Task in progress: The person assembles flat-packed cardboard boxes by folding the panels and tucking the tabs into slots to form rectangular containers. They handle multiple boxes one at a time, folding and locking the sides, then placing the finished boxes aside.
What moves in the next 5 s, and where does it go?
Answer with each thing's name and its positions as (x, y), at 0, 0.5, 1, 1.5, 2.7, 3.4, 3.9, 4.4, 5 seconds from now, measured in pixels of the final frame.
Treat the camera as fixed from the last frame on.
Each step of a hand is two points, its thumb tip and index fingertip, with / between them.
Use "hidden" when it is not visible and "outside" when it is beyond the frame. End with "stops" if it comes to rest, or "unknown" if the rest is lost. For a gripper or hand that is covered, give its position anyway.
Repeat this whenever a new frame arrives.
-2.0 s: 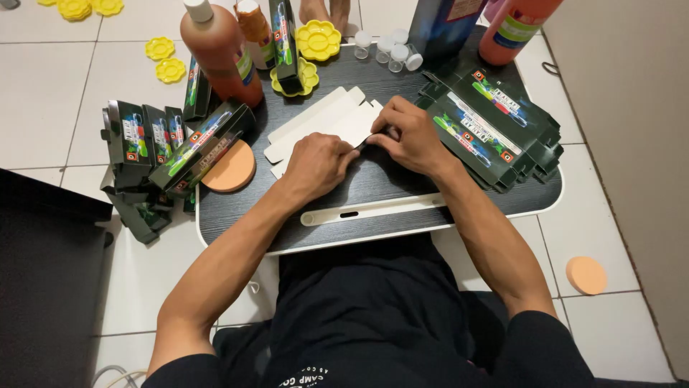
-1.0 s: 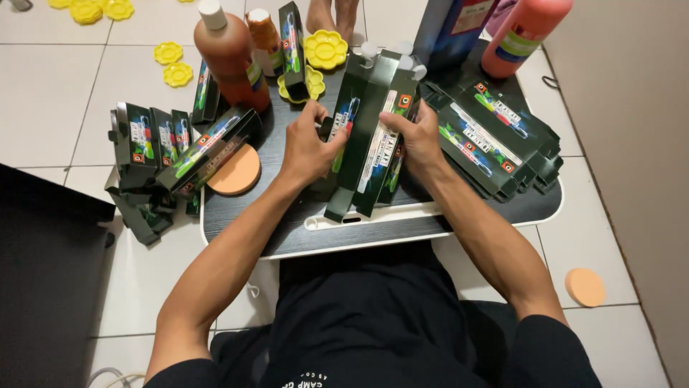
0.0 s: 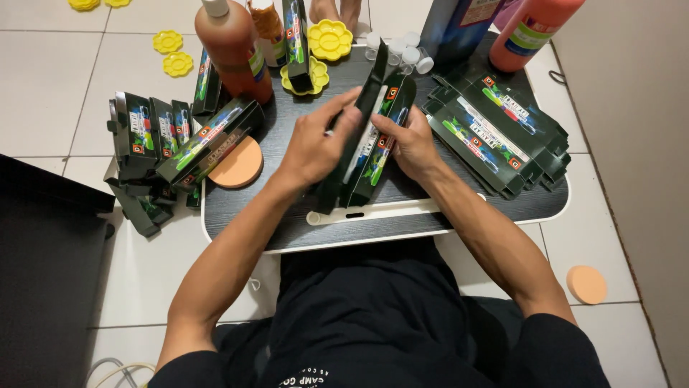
dark green printed cardboard box blank with white inside: (364, 135) (361, 142) (365, 144) (363, 147) (356, 160) (361, 151) (372, 132) (378, 125) (362, 157)
left hand: (356, 111)/(364, 87) (355, 121)/(360, 97) (367, 122)/(365, 101) (351, 119)/(345, 114) (332, 100)/(330, 119) (344, 104)/(336, 131) (353, 114)/(341, 152) (357, 116)/(340, 155) (340, 101)/(337, 132)
right hand: (365, 115)/(376, 103) (361, 125)/(373, 110) (361, 125)/(373, 109) (363, 123)/(373, 116) (354, 140)/(369, 113) (360, 131)/(386, 90) (381, 107)/(408, 84) (388, 102)/(415, 82) (359, 134)/(375, 104)

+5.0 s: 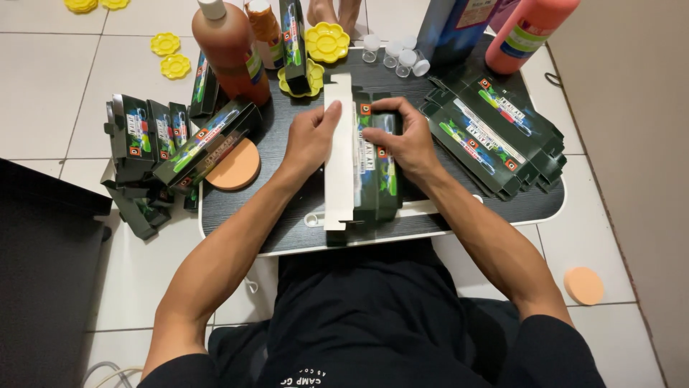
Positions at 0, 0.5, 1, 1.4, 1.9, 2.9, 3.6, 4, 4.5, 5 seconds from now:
dark green printed cardboard box blank with white inside: (361, 160) (357, 162) (362, 150) (369, 136) (371, 134) (352, 167) (371, 139) (377, 126) (384, 117) (389, 112)
left hand: (339, 104)/(335, 135) (325, 97)/(322, 130) (356, 117)/(340, 127) (357, 115)/(340, 107) (366, 131)/(367, 106) (337, 102)/(329, 129) (356, 124)/(344, 149) (360, 130)/(347, 154) (361, 138)/(347, 162) (362, 140)/(341, 164)
right hand: (357, 137)/(373, 107) (354, 147)/(364, 115) (366, 127)/(381, 103) (377, 114)/(398, 92) (382, 112)/(397, 98) (357, 138)/(368, 145) (386, 108)/(393, 125) (395, 100)/(400, 118) (412, 92)/(413, 113) (419, 90)/(418, 113)

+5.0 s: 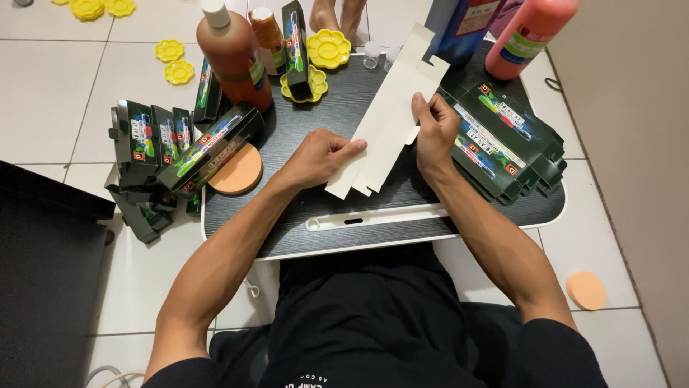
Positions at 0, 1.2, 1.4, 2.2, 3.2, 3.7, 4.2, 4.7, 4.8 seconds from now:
dark green printed cardboard box blank with white inside: (390, 116) (352, 131) (346, 139) (345, 146) (343, 140) stops
left hand: (363, 144)/(342, 168) (337, 123)/(329, 137) (347, 136)/(344, 112) (353, 158)/(360, 144) (354, 165)/(352, 161) (362, 184)/(347, 179) (347, 187)/(339, 182) (337, 185)/(335, 182) (340, 178)/(334, 172)
right hand: (419, 95)/(418, 117) (389, 135)/(371, 115) (381, 148)/(370, 151) (375, 148)/(372, 141) (363, 149)/(370, 154) (368, 162)/(370, 157) (373, 163)/(372, 151) (380, 148)/(387, 141) (380, 144)/(379, 124)

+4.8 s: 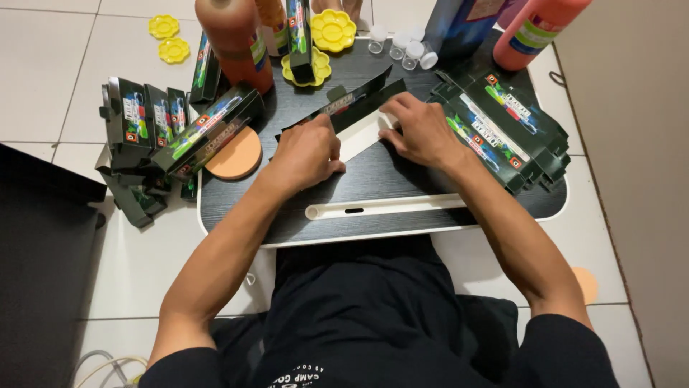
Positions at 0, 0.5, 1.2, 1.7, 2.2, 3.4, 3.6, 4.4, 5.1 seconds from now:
dark green printed cardboard box blank with white inside: (344, 124) (338, 117) (341, 120) (341, 119) (341, 118) (344, 118) (340, 117) (383, 95) (378, 139)
left hand: (341, 167)/(336, 161) (350, 145)/(344, 137) (357, 166)/(356, 166) (355, 163)/(367, 152) (358, 164)/(361, 154) (346, 171)/(357, 159) (359, 164)/(356, 160) (338, 107)/(339, 91) (332, 98)/(336, 91)
right hand: (383, 133)/(383, 112) (385, 116)/(384, 116) (393, 139)/(397, 141) (389, 137)/(392, 134) (374, 143)/(388, 129) (385, 143)/(397, 126) (384, 139)/(394, 118) (414, 84)/(415, 54) (389, 108)/(393, 89)

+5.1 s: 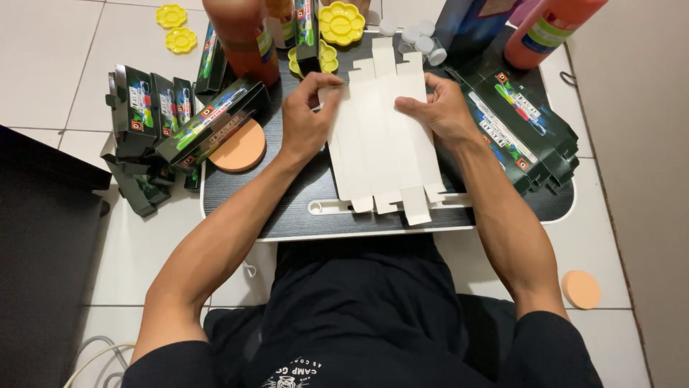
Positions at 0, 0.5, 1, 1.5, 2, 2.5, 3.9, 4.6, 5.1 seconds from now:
dark green printed cardboard box blank with white inside: (382, 135) (386, 134) (386, 132) (385, 133) (380, 135) (387, 147) (380, 145) (374, 151) (381, 153)
left hand: (337, 92)/(342, 85) (348, 93)/(342, 82) (343, 86)/(339, 77) (340, 90)/(338, 98) (332, 90)/(335, 77) (362, 107)/(352, 89) (355, 93)/(363, 57) (373, 99)/(362, 107) (356, 74)/(337, 42)
right hand: (395, 104)/(399, 84) (392, 100)/(403, 82) (390, 97)/(406, 81) (387, 98)/(402, 84) (382, 104)/(396, 87) (383, 113)/(392, 96) (392, 106)/(389, 89) (378, 111)/(385, 103) (391, 111)/(399, 92)

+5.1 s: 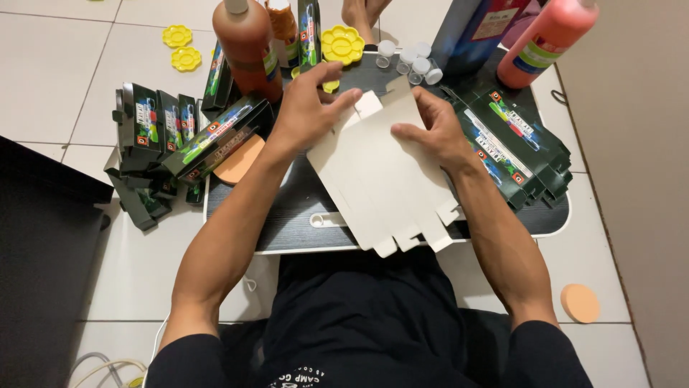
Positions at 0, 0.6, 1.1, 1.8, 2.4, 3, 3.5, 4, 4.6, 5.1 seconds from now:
dark green printed cardboard box blank with white inside: (382, 168) (384, 171) (381, 171) (376, 171) (372, 169) (369, 172) (419, 81) (422, 103) (386, 169) (370, 171)
left hand: (359, 93)/(341, 64) (352, 83)/(349, 71) (368, 96)/(367, 91) (353, 91)/(360, 80) (392, 114)/(385, 100) (391, 112)/(395, 96) (359, 90)/(329, 59) (342, 80)/(342, 63) (368, 102)/(363, 87) (376, 114)/(366, 92)
right hand: (393, 128)/(400, 111) (387, 134)/(386, 108) (384, 132)/(384, 109) (380, 135)/(380, 118) (382, 127)/(386, 123) (378, 127)/(390, 125) (465, 76)/(508, 55) (537, 72)/(459, 40) (395, 140)/(380, 124) (392, 145)/(380, 124)

